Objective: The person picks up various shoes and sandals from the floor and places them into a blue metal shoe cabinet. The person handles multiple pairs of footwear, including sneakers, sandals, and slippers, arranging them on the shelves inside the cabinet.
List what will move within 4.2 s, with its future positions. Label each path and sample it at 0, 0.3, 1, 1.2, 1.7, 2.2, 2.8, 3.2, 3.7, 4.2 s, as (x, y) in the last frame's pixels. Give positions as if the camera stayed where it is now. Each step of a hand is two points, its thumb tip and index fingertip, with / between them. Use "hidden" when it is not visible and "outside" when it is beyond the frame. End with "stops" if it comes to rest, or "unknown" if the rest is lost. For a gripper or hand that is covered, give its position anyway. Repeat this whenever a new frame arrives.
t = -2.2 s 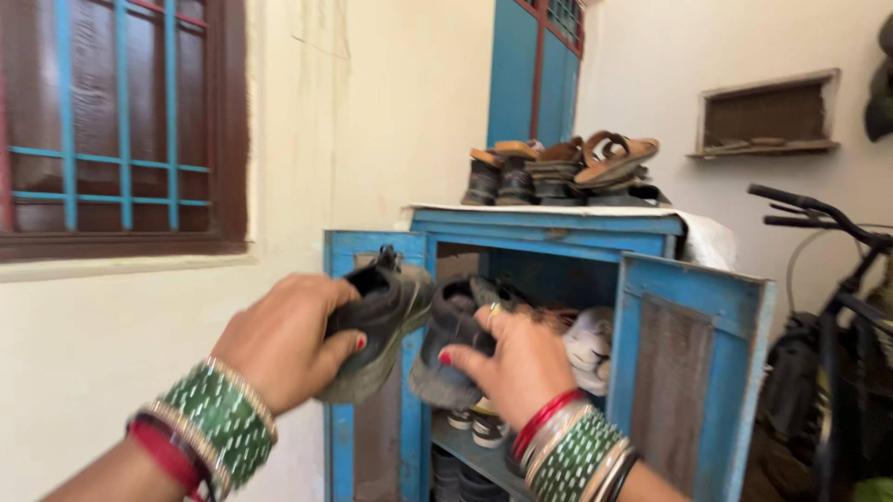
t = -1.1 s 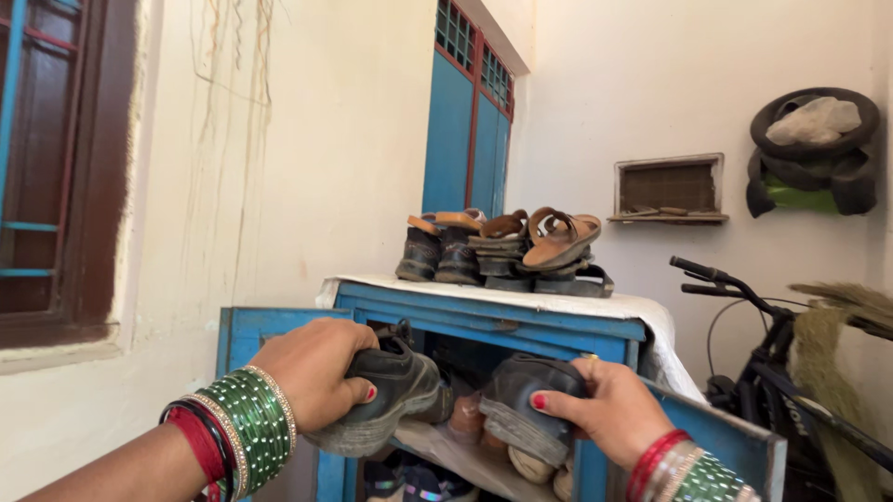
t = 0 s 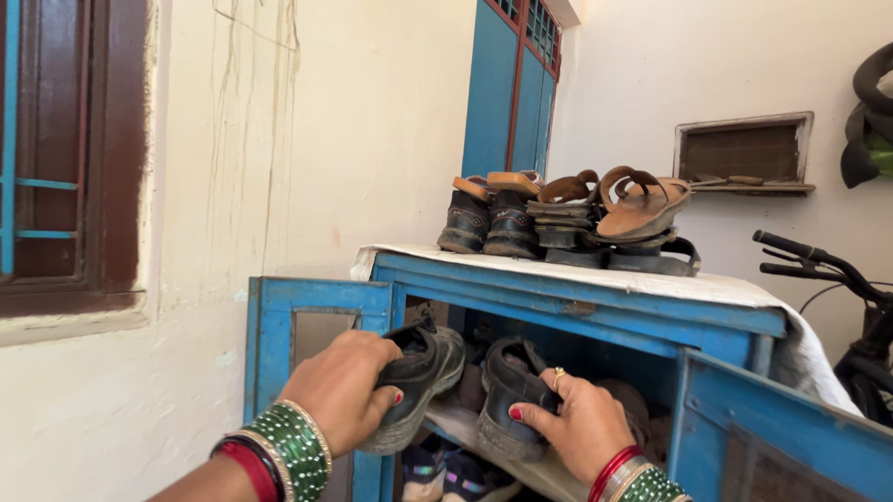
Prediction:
black shoe with grey sole: (419, 374) (432, 338) (451, 321) (450, 320) (453, 326) (453, 321) (450, 319) (451, 319) (448, 319) (442, 316)
black shoe with grey sole: (513, 393) (504, 367) (482, 343) (485, 339) (484, 336) (488, 335) (489, 336) (491, 335) (490, 328) (474, 326)
left hand: (394, 395)/(395, 360) (413, 365)/(411, 337) (445, 332)/(429, 294) (449, 338)/(421, 307) (457, 361)/(420, 318) (453, 344)/(413, 313) (445, 340)/(408, 311) (448, 343)/(409, 315) (448, 341)/(408, 318) (433, 336)/(412, 304)
right hand: (512, 410)/(550, 376) (502, 379)/(527, 355) (479, 345)/(514, 325) (471, 341)/(517, 329) (465, 361)/(506, 329) (470, 353)/(500, 324) (472, 353)/(509, 326) (475, 353)/(508, 322) (478, 348)/(514, 314) (478, 352)/(497, 321)

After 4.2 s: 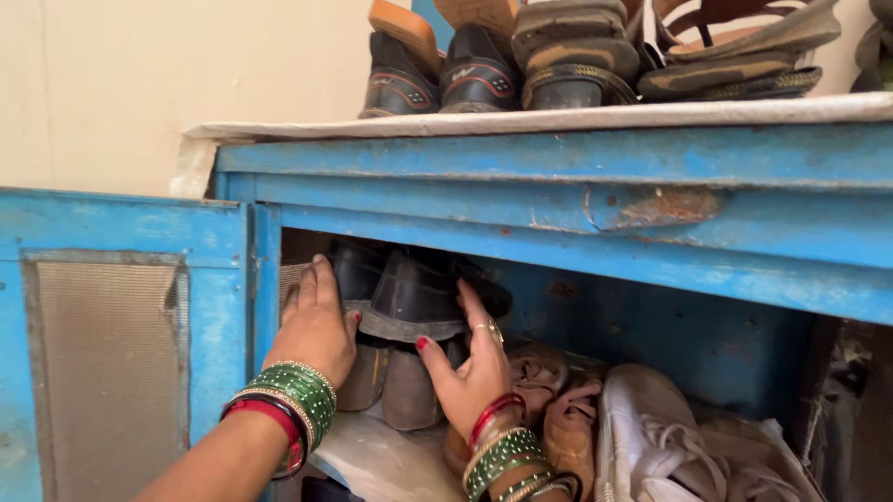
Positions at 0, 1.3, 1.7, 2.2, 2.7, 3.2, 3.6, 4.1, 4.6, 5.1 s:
black shoe with grey sole: (356, 276) (329, 298) (346, 306) (346, 306) (346, 306) (357, 296) (347, 288) (325, 288) stops
black shoe with grey sole: (421, 296) (454, 304) (448, 313) (470, 316) (448, 315) (438, 320) (408, 316) (421, 314) stops
left hand: (353, 314)/(314, 257) (435, 317)/(418, 248) (437, 316)/(387, 254) (460, 329)/(438, 261) (420, 328)/(384, 272) (359, 336)/(323, 260) (343, 334)/(329, 265) (388, 289)/(352, 253) (404, 294)/(373, 285) (434, 349)/(392, 261)
right hand: (426, 345)/(467, 285) (450, 334)/(460, 312) (451, 337)/(473, 317) (445, 336)/(485, 305) (428, 336)/(495, 299) (404, 356)/(494, 291) (383, 363)/(450, 293) (403, 365)/(454, 284) (423, 320)/(476, 286) (444, 310)/(474, 282)

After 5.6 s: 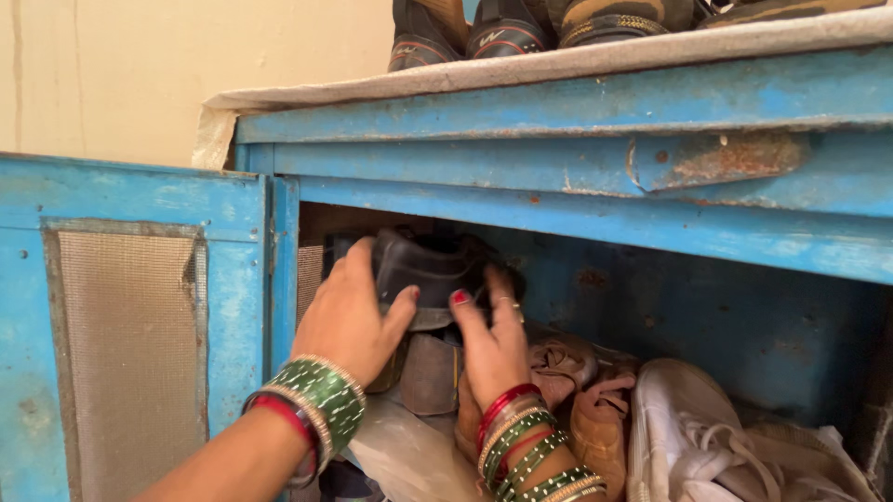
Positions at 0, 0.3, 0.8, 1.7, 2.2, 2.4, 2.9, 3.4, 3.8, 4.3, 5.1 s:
black shoe with grey sole: (428, 279) (427, 284) (440, 277) (446, 279) (435, 288) (435, 288) (435, 288) (435, 288) (435, 288) hidden hidden
left hand: (414, 287)/(365, 232) (418, 302)/(361, 264) (440, 304)/(377, 253) (428, 335)/(371, 260) (150, 423)/(147, 269) unknown
right hand: (461, 295)/(488, 274) (440, 308)/(478, 276) (450, 289)/(493, 253) (458, 291)/(515, 258) (430, 322)/(504, 248) (239, 417)/(364, 256) unknown

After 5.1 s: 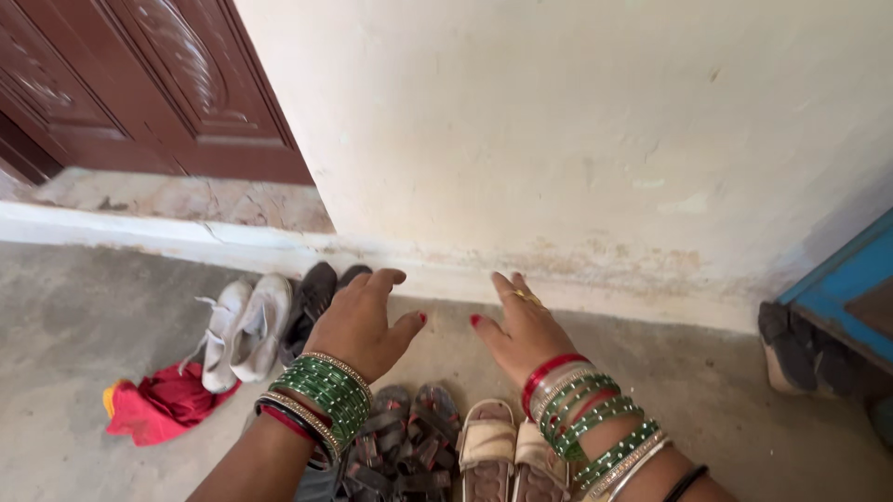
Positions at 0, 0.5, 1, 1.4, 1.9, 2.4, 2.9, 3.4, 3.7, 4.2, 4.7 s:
beige slide sandal with brown footbed: (487, 453) (487, 453) (487, 453) (502, 444) (495, 417) (523, 339) (550, 290) (625, 297) (653, 320) (618, 306) (659, 288)
beige slide sandal with brown footbed: (539, 467) (539, 467) (539, 467) (539, 473) (532, 433) (563, 324) (619, 273) (729, 292) (799, 301) (798, 303) outside
left hand: (420, 316)/(395, 275) (499, 365)/(483, 332) (527, 441)/(513, 385) (511, 475)/(519, 412) (511, 431)/(502, 371) (521, 334)/(515, 272) (537, 260)/(526, 176) (642, 214)/(611, 166) (695, 196)/(658, 158) (688, 186)/(664, 173) (657, 233)/(603, 115)
right hand: (478, 319)/(503, 274) (519, 327)/(537, 282) (531, 337)/(546, 295) (528, 340)/(545, 298) (528, 338)/(545, 294) (542, 349)/(574, 268) (559, 311)/(574, 272) (673, 284)/(638, 267) (721, 295)/(667, 257) (706, 302)/(677, 257) (815, 320)/(742, 263)

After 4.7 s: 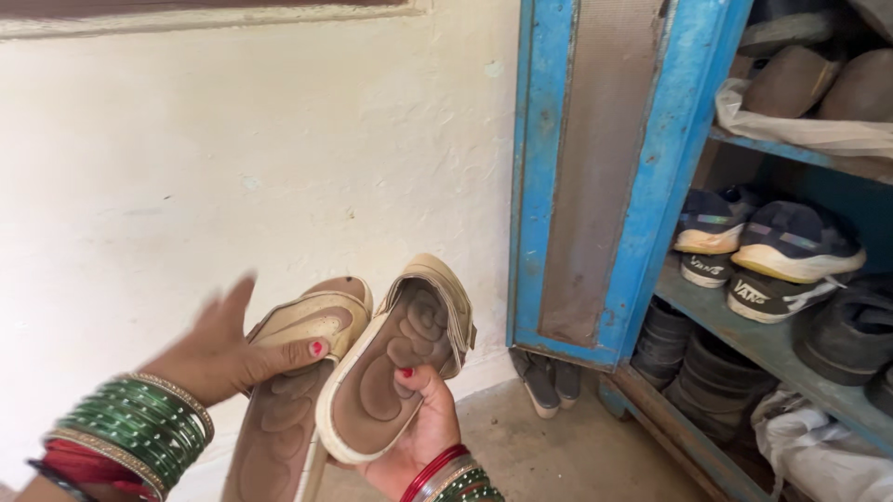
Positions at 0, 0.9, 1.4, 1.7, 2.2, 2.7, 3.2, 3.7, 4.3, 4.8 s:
beige slide sandal with brown footbed: (293, 390) (321, 353) (666, 268) (793, 302) (816, 331) (822, 327) (819, 346) (808, 347) (807, 351) (817, 350)
beige slide sandal with brown footbed: (399, 356) (474, 338) (796, 288) (880, 321) outside outside outside outside outside outside
left hand: (310, 347)/(250, 275) (305, 359)/(264, 337) (608, 275)/(591, 257) (751, 327)/(737, 310) (784, 368)/(752, 322) (787, 364)/(756, 325) (783, 380)/(762, 344) (771, 377)/(756, 345) (774, 384)/(754, 350) (779, 383)/(760, 350)
right hand: (402, 365)/(368, 345) (464, 350)/(424, 342) (782, 307)/(729, 294) (873, 331)/(821, 325) outside/(879, 336) outside outside outside outside outside

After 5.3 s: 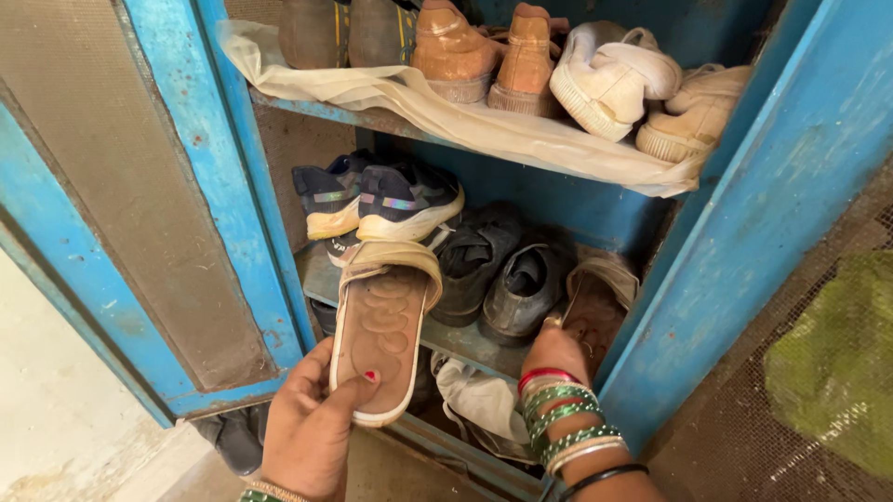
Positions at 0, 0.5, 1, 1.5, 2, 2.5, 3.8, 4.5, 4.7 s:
beige slide sandal with brown footbed: (382, 330) (418, 317) (490, 288) (518, 277) (607, 265) (611, 273) (631, 314) hidden hidden
left hand: (371, 380)/(361, 335) (393, 370)/(383, 320) (450, 351)/(430, 321) (478, 314)/(466, 294) (564, 283)/(549, 261) (566, 324)/(558, 305) (244, 471)/(239, 418) outside outside
right hand: (537, 358)/(542, 333) (476, 284)/(467, 295) (489, 299)/(491, 294) (548, 252)/(585, 243) (592, 242)/(605, 237) (595, 240)/(601, 241) (361, 318)/(377, 298) outside/(29, 425) outside

